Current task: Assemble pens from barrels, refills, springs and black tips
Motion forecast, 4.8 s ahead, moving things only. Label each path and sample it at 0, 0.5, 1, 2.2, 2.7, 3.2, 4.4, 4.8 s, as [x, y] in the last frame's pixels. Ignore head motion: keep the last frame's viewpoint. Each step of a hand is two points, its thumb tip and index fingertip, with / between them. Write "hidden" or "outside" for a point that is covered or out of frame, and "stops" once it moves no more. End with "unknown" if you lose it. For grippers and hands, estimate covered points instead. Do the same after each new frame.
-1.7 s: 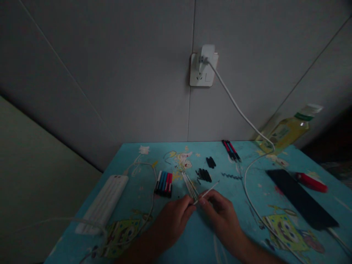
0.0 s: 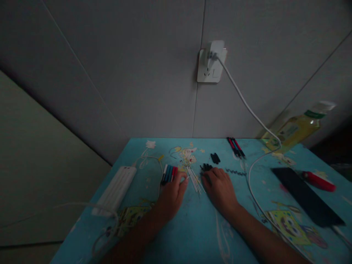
white pen refill: [187, 177] [193, 185] [195, 183] [197, 190] [197, 189] hidden [195, 184] [194, 185]
left hand: [186, 181]/[188, 182] [189, 188]/[193, 188] [191, 189]/[195, 184] [192, 194]/[196, 191] [192, 194]/[196, 191] [195, 197]/[196, 196] [191, 188]/[192, 189] [191, 189]/[192, 190]
right hand: [206, 176]/[204, 175] [206, 178]/[204, 179] [212, 186]/[206, 185] [209, 193]/[203, 187] [209, 193]/[203, 188] [206, 194]/[202, 187] [215, 185]/[210, 180] [214, 187]/[208, 182]

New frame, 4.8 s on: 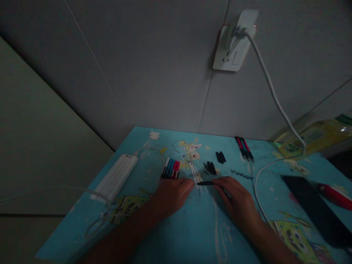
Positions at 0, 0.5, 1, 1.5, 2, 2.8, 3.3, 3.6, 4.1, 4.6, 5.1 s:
black pen grip section: [206, 183] [199, 193] [202, 198] [202, 197] [203, 195] [202, 196] [203, 196] [204, 198] [198, 188] stops
left hand: [192, 188]/[192, 188] [197, 201]/[194, 193] [197, 203]/[196, 199] [198, 204]/[196, 199] [196, 199]/[197, 198] [197, 201]/[198, 196] [196, 200]/[197, 197] [193, 199]/[200, 197] [194, 193]/[197, 188] stops
right hand: [217, 189]/[211, 183] [209, 198]/[203, 192] [207, 202]/[204, 201] [207, 203]/[204, 200] [206, 205]/[203, 196] [208, 198]/[209, 204] [207, 201]/[204, 197] [208, 202]/[206, 201] [236, 173]/[233, 166] [230, 176]/[226, 173] [211, 190]/[207, 188]

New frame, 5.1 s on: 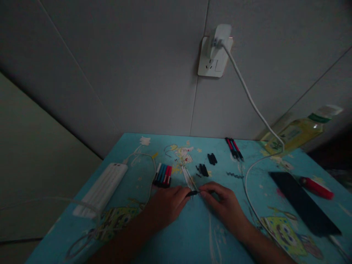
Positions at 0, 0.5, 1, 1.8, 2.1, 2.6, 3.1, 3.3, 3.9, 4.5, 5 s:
blue pen barrel: hidden hidden hidden hidden hidden hidden [187, 197] [188, 193] [182, 178] stops
black pen grip section: [192, 194] [193, 196] [194, 197] [197, 201] [195, 199] [195, 202] [195, 197] [197, 193] [201, 187] [195, 193] [194, 195]
left hand: [188, 199]/[190, 194] [188, 201]/[191, 196] [188, 203]/[191, 197] [190, 205]/[194, 201] [189, 205]/[192, 200] [190, 207]/[191, 202] [190, 202]/[190, 196] [188, 197]/[188, 194] [178, 181]/[174, 165] [176, 179]/[172, 168] [176, 179]/[173, 169]
right hand: [203, 193]/[199, 191] [201, 198]/[197, 196] [200, 203]/[198, 198] [202, 201]/[204, 212] [201, 202]/[200, 205] [201, 204]/[201, 212] [203, 199]/[205, 210] [205, 196]/[207, 207] [208, 189]/[208, 205] [199, 201]/[202, 215] [198, 203]/[203, 217]

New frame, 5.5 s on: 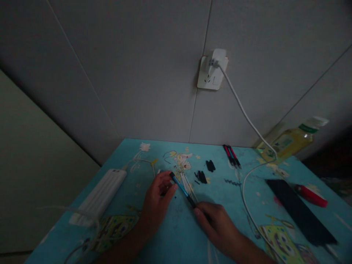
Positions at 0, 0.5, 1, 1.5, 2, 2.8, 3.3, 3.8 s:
blue pen barrel: [179, 184] [188, 181] [191, 189] [189, 191] [222, 151] stops
black pen grip section: [191, 201] [206, 186] [208, 192] [203, 197] hidden hidden hidden [228, 160]
left hand: [175, 184]/[170, 173] [176, 186]/[178, 180] [180, 192]/[182, 181] [177, 189]/[181, 188] [178, 191]/[184, 191] [183, 196]/[185, 199] [179, 191]/[181, 192] [166, 179]/[168, 178]
right hand: [196, 211]/[199, 223] [214, 192]/[208, 188] [217, 199]/[209, 190] [208, 202]/[200, 199] [232, 162]/[231, 163] [228, 159]/[231, 161] [228, 163]/[230, 166] [204, 201]/[198, 199]

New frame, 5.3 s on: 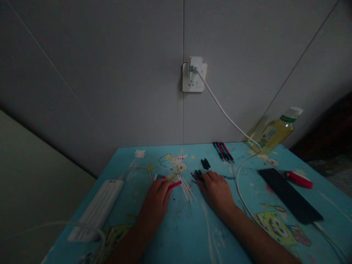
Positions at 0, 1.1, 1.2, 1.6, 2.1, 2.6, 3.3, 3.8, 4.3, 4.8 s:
red pen barrel: [174, 186] [172, 186] [171, 186] [169, 185] [173, 189] [167, 185] [178, 193] [177, 191] [167, 185] [164, 182]
black pen grip section: hidden [182, 196] [181, 200] [178, 199] [178, 197] [179, 195] [186, 203] [184, 201] [173, 194] [172, 190]
left hand: [171, 190]/[175, 185] [181, 200]/[183, 195] [180, 196]/[181, 196] [176, 192]/[178, 197] [184, 200]/[185, 199] [175, 190]/[178, 190] [189, 208]/[192, 200] [187, 205]/[189, 200] [179, 194]/[178, 191] [176, 191]/[176, 190]
right hand: [201, 182]/[203, 181] [189, 199]/[186, 199] [192, 194]/[188, 193] [198, 185]/[196, 186] [200, 204]/[197, 203] [199, 205]/[194, 202] [200, 204]/[194, 202] [198, 205]/[190, 195] [195, 199]/[196, 201] [202, 198]/[200, 199]

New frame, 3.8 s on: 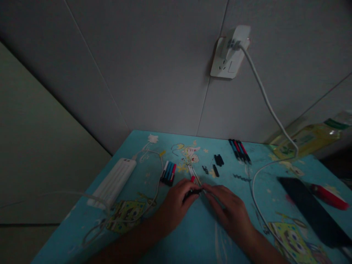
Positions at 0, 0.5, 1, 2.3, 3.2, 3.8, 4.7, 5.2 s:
red pen barrel: [193, 180] [181, 172] [179, 169] [183, 172] [188, 175] [196, 185] [200, 194] [207, 207]
black pen grip section: [196, 192] [185, 182] [183, 179] [185, 180] [188, 184] [196, 198] [227, 172] [225, 183]
white pen refill: hidden hidden [202, 178] [206, 183] [207, 184] [211, 186] [219, 189] [214, 198]
left hand: [198, 196]/[201, 192] [191, 184]/[189, 181] [188, 181]/[187, 179] [189, 182]/[192, 178] [191, 186]/[196, 183] [198, 201]/[205, 192] [201, 198]/[207, 188] [210, 213]/[218, 201]
right hand: [210, 198]/[203, 188] [205, 192]/[206, 194] [212, 192]/[210, 193] [221, 189]/[214, 186] [224, 190]/[216, 186] [205, 205]/[200, 198] [223, 184]/[218, 181] [219, 193]/[214, 190]

